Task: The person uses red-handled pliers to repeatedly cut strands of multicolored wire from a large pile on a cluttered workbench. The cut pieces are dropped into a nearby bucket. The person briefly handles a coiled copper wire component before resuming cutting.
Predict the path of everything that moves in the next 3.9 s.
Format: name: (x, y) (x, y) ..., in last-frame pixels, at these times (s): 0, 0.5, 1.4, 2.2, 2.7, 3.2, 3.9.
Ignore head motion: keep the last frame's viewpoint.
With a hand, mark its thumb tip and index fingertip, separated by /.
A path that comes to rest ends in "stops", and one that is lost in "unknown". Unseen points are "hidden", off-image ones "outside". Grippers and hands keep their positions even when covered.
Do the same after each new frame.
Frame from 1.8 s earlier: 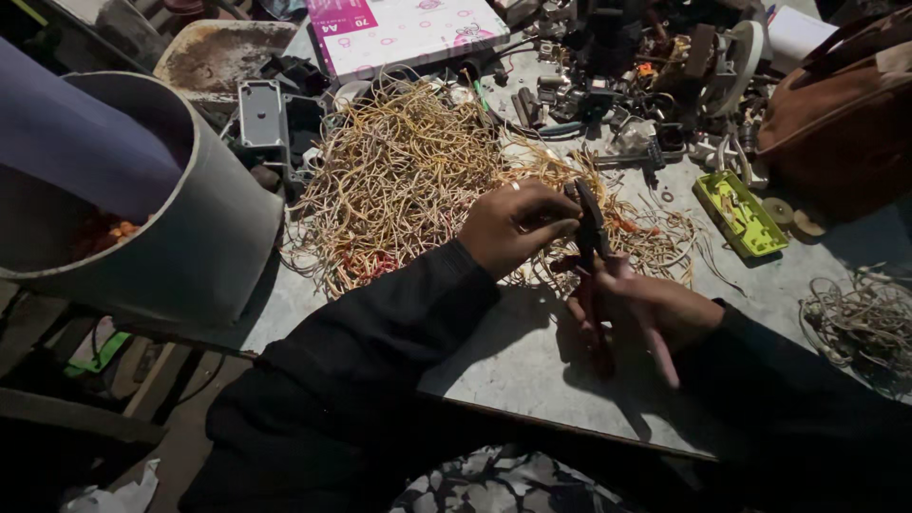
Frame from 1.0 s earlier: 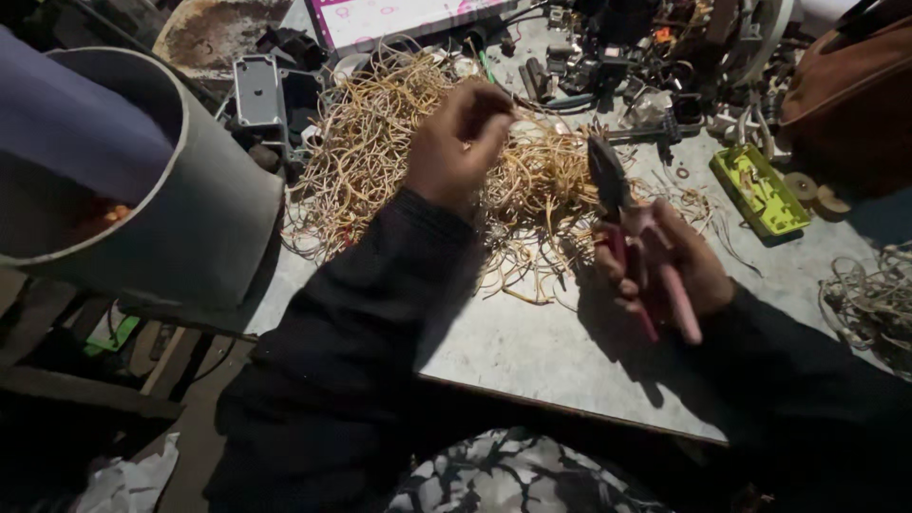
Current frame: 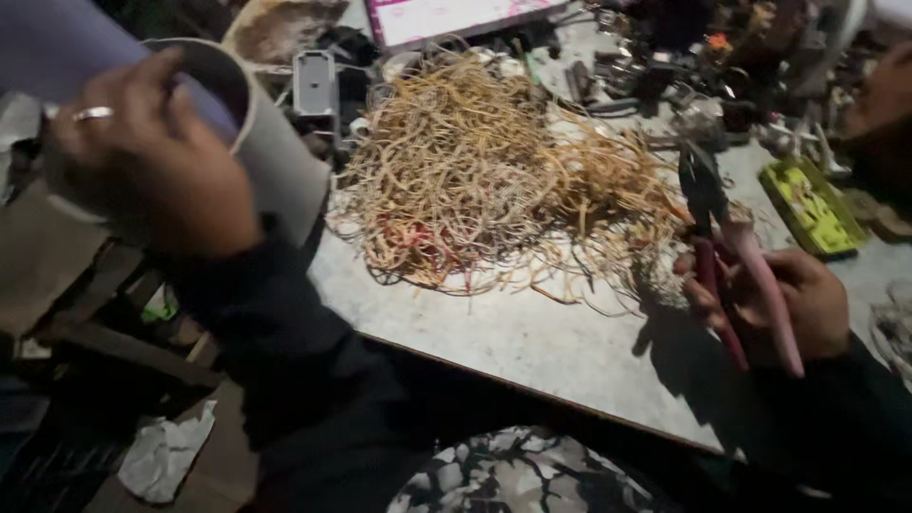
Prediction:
red-handled pliers: (722, 239) (760, 236) (681, 270) (700, 259) (704, 252) (698, 253) (677, 260)
short thin wire strand: hidden hidden (617, 176) (638, 189) (656, 209) (656, 201) (652, 199)
left hand: (183, 101)/(187, 78) (658, 216)/(661, 215) (617, 170)/(617, 154) (629, 190)/(633, 170) (641, 214)/(646, 197) stops
right hand: (748, 250)/(685, 250) (777, 239)/(718, 218) (681, 279)/(662, 280) (713, 264)/(674, 257) (710, 255)/(662, 255) (724, 231)/(648, 244) (696, 270)/(646, 276)

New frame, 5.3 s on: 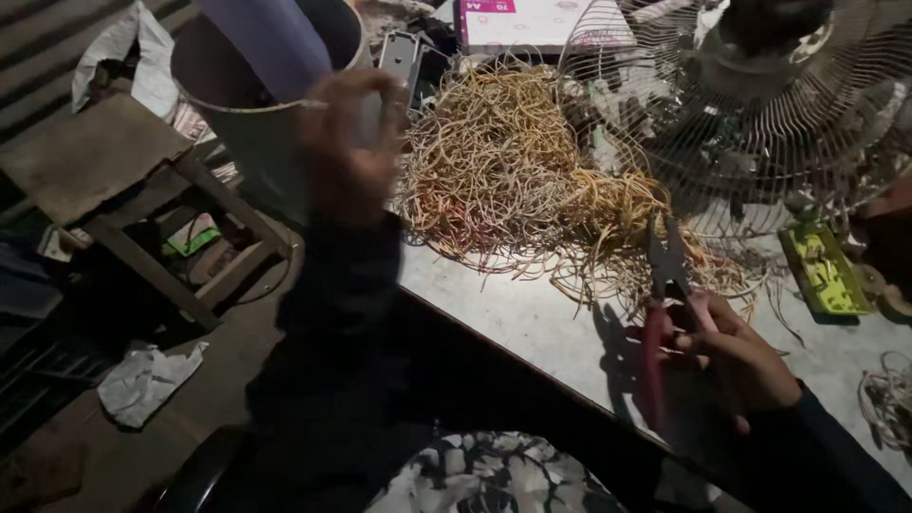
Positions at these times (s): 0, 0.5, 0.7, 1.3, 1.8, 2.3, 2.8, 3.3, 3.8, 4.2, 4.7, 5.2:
red-handled pliers: (675, 306) (759, 302) (804, 297) (800, 307) (809, 302) (787, 301) (734, 313) (695, 319) (699, 321) (704, 317) (704, 320) (699, 333)
left hand: (405, 91)/(380, 85) (449, 97)/(446, 81) (638, 225)/(649, 206) (688, 290)/(674, 273) (692, 219)/(742, 209) (678, 309)/(701, 309) (681, 226)/(689, 217) (691, 240)/(700, 225) (688, 271)/(705, 260) (691, 271)/(716, 262) (691, 265)/(715, 256) (694, 275)/(710, 262)
right hand: (687, 338)/(675, 297) (761, 350)/(756, 308) (794, 350)/(783, 275) (798, 348)/(783, 291) (806, 338)/(806, 291) (791, 344)/(788, 292) (746, 352)/(731, 307) (728, 364)/(690, 318) (723, 363)/(691, 312) (732, 366)/(695, 290) (727, 366)/(691, 290) (688, 348)/(661, 329)

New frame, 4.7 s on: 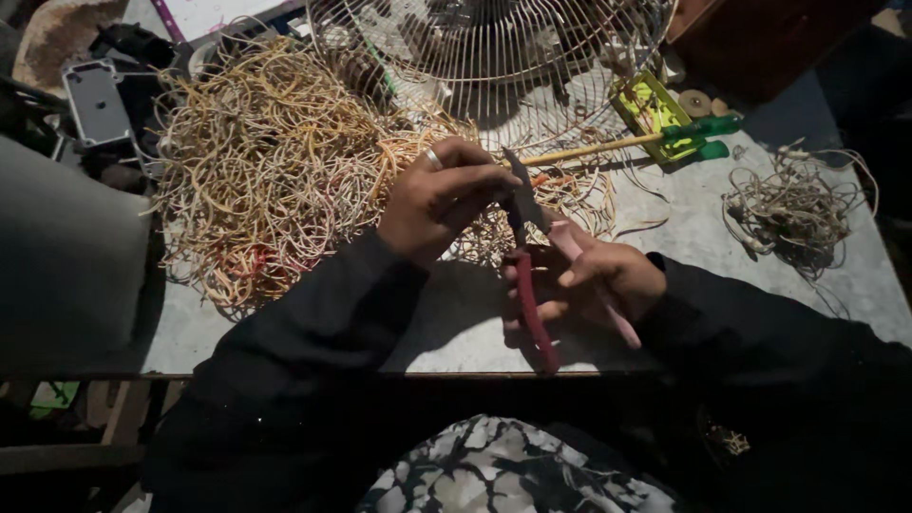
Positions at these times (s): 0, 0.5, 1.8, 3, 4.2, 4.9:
red-handled pliers: (540, 242) (544, 256) (558, 248) (531, 287) (539, 253) (548, 263)
left hand: (498, 198)/(512, 180) (505, 208)/(511, 188) outside (510, 185)/(506, 171) (512, 199)/(518, 180) (500, 176)/(503, 157)
right hand: (576, 283)/(519, 212) (538, 280)/(512, 267) (555, 251)/(515, 228) (537, 303)/(506, 295) (548, 255)/(520, 261) (535, 268)/(513, 262)

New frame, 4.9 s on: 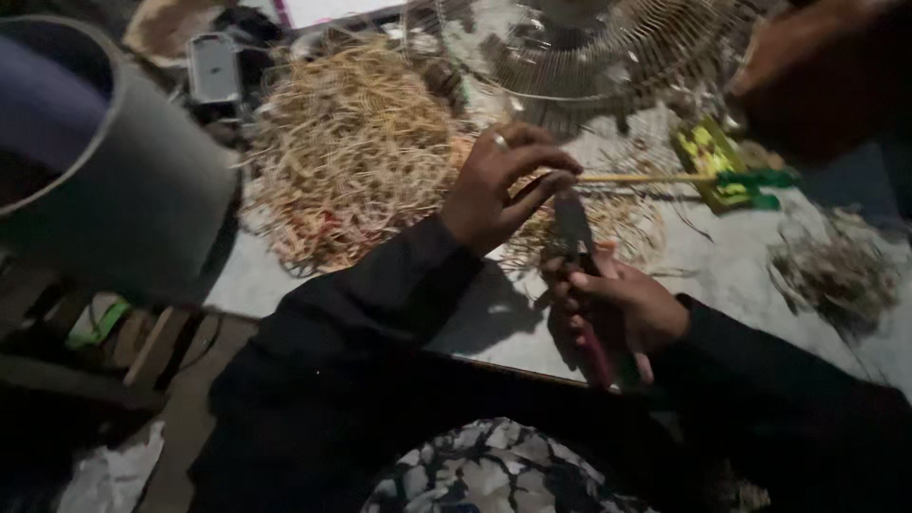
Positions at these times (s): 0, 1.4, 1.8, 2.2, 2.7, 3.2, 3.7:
red-handled pliers: (589, 274) (561, 306) (570, 280) (560, 288) (572, 289) (570, 289) (555, 290)
short thin wire strand: hidden (573, 203) (560, 180) (570, 231) (563, 233) (559, 237) hidden
left hand: (560, 181)/(566, 164) (568, 207)/(585, 192) (545, 182)/(553, 168) (558, 238)/(576, 222) (551, 239)/(569, 228) (553, 245)/(570, 231) (474, 170)/(490, 161)
right hand: (575, 276)/(554, 269) (583, 325)/(526, 306) (585, 284)/(537, 267) (576, 296)/(535, 277) (577, 293)/(539, 286) (573, 291)/(546, 298) (551, 294)/(524, 301)

